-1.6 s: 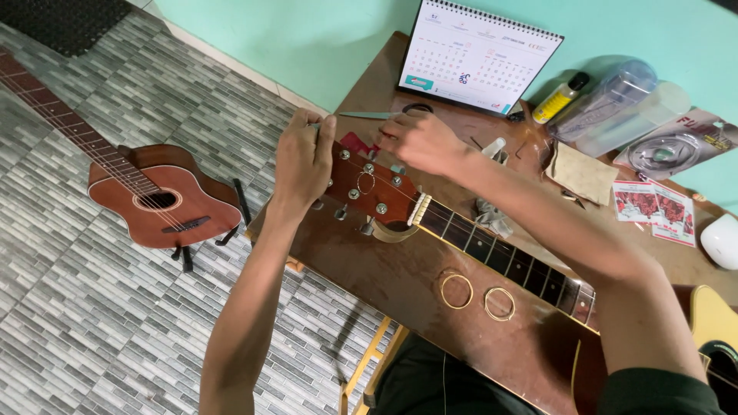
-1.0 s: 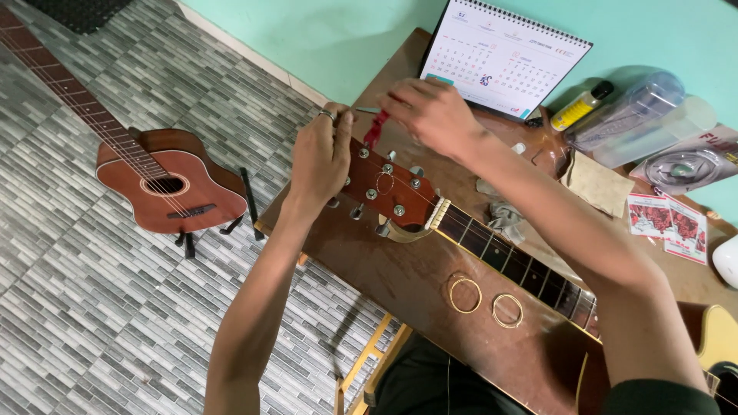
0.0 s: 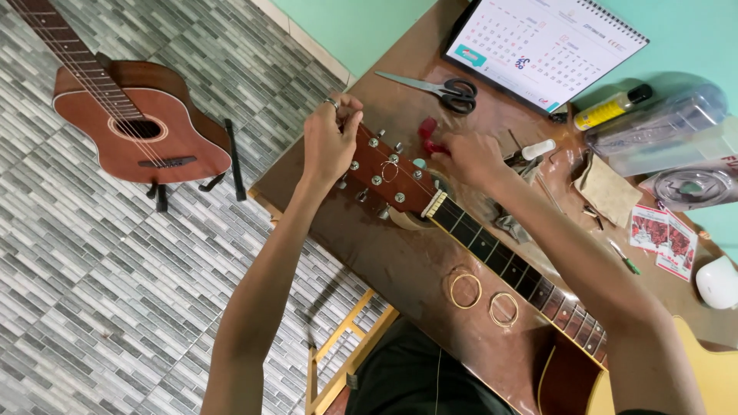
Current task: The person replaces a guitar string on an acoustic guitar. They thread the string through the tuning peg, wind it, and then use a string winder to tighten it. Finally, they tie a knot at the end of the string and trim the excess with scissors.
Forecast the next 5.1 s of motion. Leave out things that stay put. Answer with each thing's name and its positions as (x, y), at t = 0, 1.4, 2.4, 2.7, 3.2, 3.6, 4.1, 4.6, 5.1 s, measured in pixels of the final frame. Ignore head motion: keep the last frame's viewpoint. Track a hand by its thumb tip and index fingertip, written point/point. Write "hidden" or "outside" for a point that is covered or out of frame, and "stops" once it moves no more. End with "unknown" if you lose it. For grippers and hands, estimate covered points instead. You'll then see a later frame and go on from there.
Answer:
black-handled scissors: (438, 90) (438, 90) (438, 90) (438, 90) (438, 90) (438, 90) (438, 87) (448, 96) (406, 223)
thin guitar string: (386, 154) (371, 138) (371, 137) (371, 138) (374, 136) (375, 141) (398, 151) (392, 151) (374, 146)
left hand: (357, 113)/(361, 110) (364, 133)/(368, 123) (364, 130)/(360, 134) (365, 132)/(360, 135) (361, 129)/(358, 131) (357, 133)/(357, 130) (377, 147)/(389, 140) (378, 144)/(379, 143) (367, 147)/(372, 140)
right hand: (433, 157)/(444, 151) (381, 145)/(378, 141) (379, 145)/(377, 148) (381, 138)/(379, 139) (386, 140)/(385, 143) (430, 114)/(430, 105) (452, 118)/(460, 91) (454, 119)/(464, 118) (399, 220)/(392, 238)

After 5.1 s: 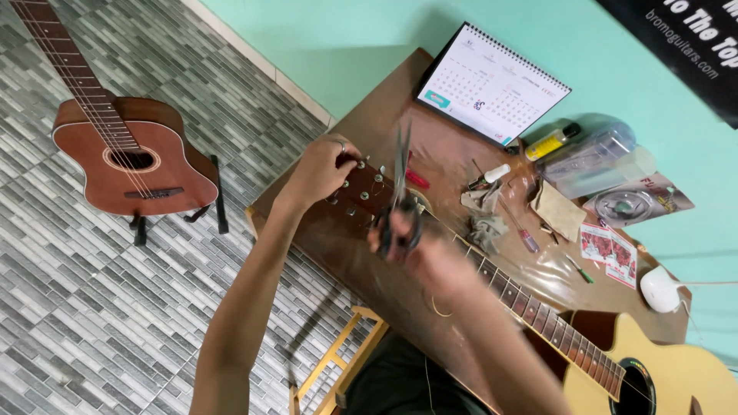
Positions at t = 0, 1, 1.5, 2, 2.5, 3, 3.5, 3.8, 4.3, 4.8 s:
black-handled scissors: (399, 198) (365, 196) (360, 195) (452, 123) (420, 144) stops
thin guitar string: (362, 165) (366, 165) (368, 163) (362, 158) (356, 155) (355, 156) (361, 163) (418, 163) (520, 184) (489, 271)
left hand: (356, 165)/(360, 160) (360, 165)/(364, 162) (359, 164)/(363, 161) (357, 146)/(361, 143) (349, 151)/(344, 140) (348, 155)/(349, 154) (356, 161)/(353, 161) (379, 174)/(376, 147) (515, 188)/(511, 185) (481, 264)/(482, 260)
right hand: (389, 212)/(382, 232) (355, 197)/(348, 221) (349, 196)/(348, 222) (442, 154)/(456, 164) (428, 168)/(439, 167) (363, 163)/(358, 155) (367, 169)/(370, 168) (419, 169)/(418, 170) (521, 185)/(530, 197) (489, 250)/(491, 253)

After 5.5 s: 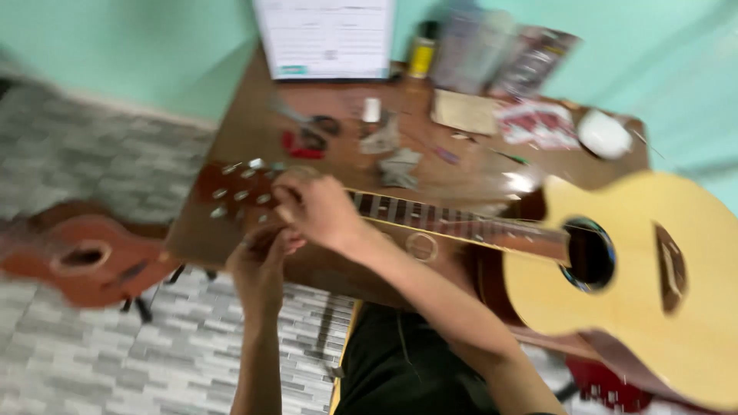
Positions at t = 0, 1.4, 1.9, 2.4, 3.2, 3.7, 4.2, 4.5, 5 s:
thin guitar string: (294, 228) (275, 246) (288, 283) (438, 288) (490, 281) (473, 280) (470, 295) (474, 294) (455, 308)
left hand: (292, 232)/(286, 229) (277, 258)/(278, 254) (264, 292)/(263, 283) (434, 301)/(412, 285) (486, 304)/(491, 289) (459, 287)/(457, 286) (469, 302)/(464, 304) (471, 308)/(465, 306) (450, 314)/(447, 315)
right hand: (278, 190)/(277, 187) (242, 180)/(244, 186) (307, 281)/(309, 271) (449, 296)/(442, 282) (490, 283)/(489, 293) (487, 284)/(467, 273) (476, 299)/(474, 289) (476, 300)/(476, 292) (464, 311)/(461, 314)

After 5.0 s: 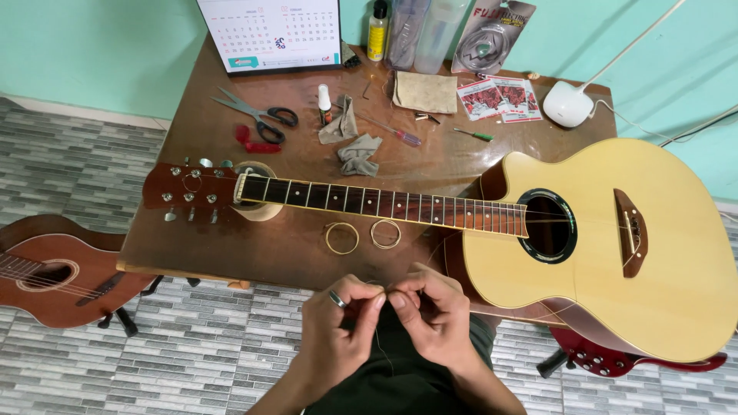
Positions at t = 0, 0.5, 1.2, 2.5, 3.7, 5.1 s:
thin guitar string: (386, 292) (398, 292) (410, 298) (416, 271) (409, 268) (405, 275)
left hand: (382, 298)/(378, 299) (390, 299)/(386, 296) (407, 303)/(402, 301) (398, 283)/(395, 285) (406, 284)/(404, 276) (400, 285)/(401, 279)
right hand: (393, 294)/(393, 297) (406, 291)/(403, 302) (420, 299)/(414, 303) (438, 283)/(421, 274) (417, 272)/(414, 270) (411, 281)/(411, 276)

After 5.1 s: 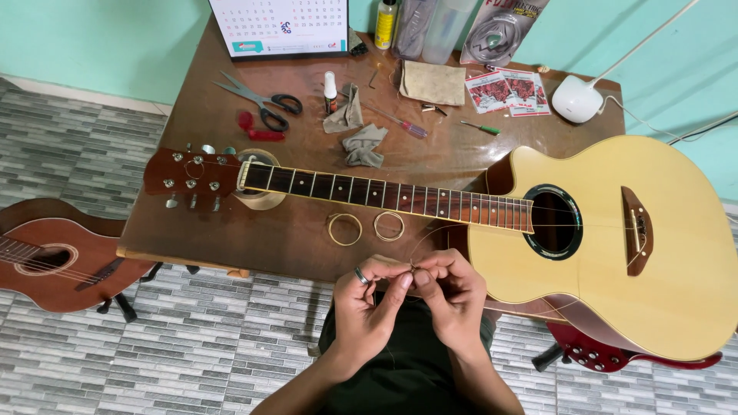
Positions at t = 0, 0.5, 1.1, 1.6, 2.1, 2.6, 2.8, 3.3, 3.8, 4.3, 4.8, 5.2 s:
thin guitar string: (413, 267) (420, 268) (417, 272) (422, 265) (419, 266) (426, 271) (429, 264) (432, 250) (420, 323) (420, 295) (418, 287) (422, 285)
left hand: (408, 278)/(409, 272) (416, 283)/(417, 278) (414, 283)/(414, 279) (412, 274)/(419, 264) (415, 274)/(417, 268) (421, 281)/(420, 277) (423, 269)/(425, 265) (416, 255)/(422, 258) (410, 327)/(412, 325) (402, 299)/(416, 294) (416, 286)/(412, 285) (414, 285)/(413, 282)
right hand: (419, 274)/(419, 269) (426, 271)/(426, 268) (421, 275)/(422, 270) (425, 272)/(429, 273) (424, 270)/(428, 272) (430, 272)/(438, 278) (432, 268)/(440, 273) (433, 257)/(435, 258) (427, 325)/(434, 324) (425, 298)/(433, 301) (423, 292)/(420, 292) (434, 285)/(434, 289)

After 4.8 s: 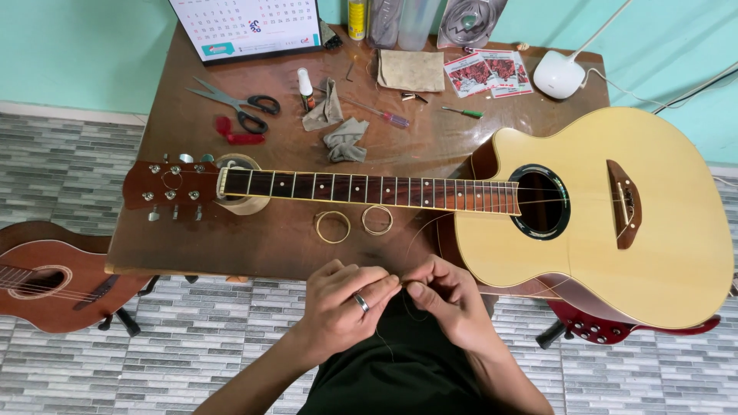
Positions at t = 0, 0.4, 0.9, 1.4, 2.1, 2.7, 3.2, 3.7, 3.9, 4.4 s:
thin guitar string: (404, 282) (408, 280) (408, 274) (408, 277) (405, 277) (402, 278) (400, 281) (398, 289) (400, 290) (412, 301)
left hand: (401, 282)/(396, 281) (399, 281)/(397, 278) (400, 275)/(398, 275) (399, 282)/(400, 282) (394, 288)/(395, 291) (392, 285)/(392, 287) (390, 287)/(389, 289) (396, 292)/(396, 298) (394, 294)/(399, 295) (407, 306)/(411, 300)
right hand: (410, 286)/(408, 287) (420, 278)/(421, 283) (416, 278)/(417, 284) (415, 283)/(408, 284) (409, 285)/(408, 285) (407, 285)/(404, 280) (403, 288)/(407, 283) (402, 289)/(406, 290) (404, 294)/(406, 305) (418, 303)/(417, 301)

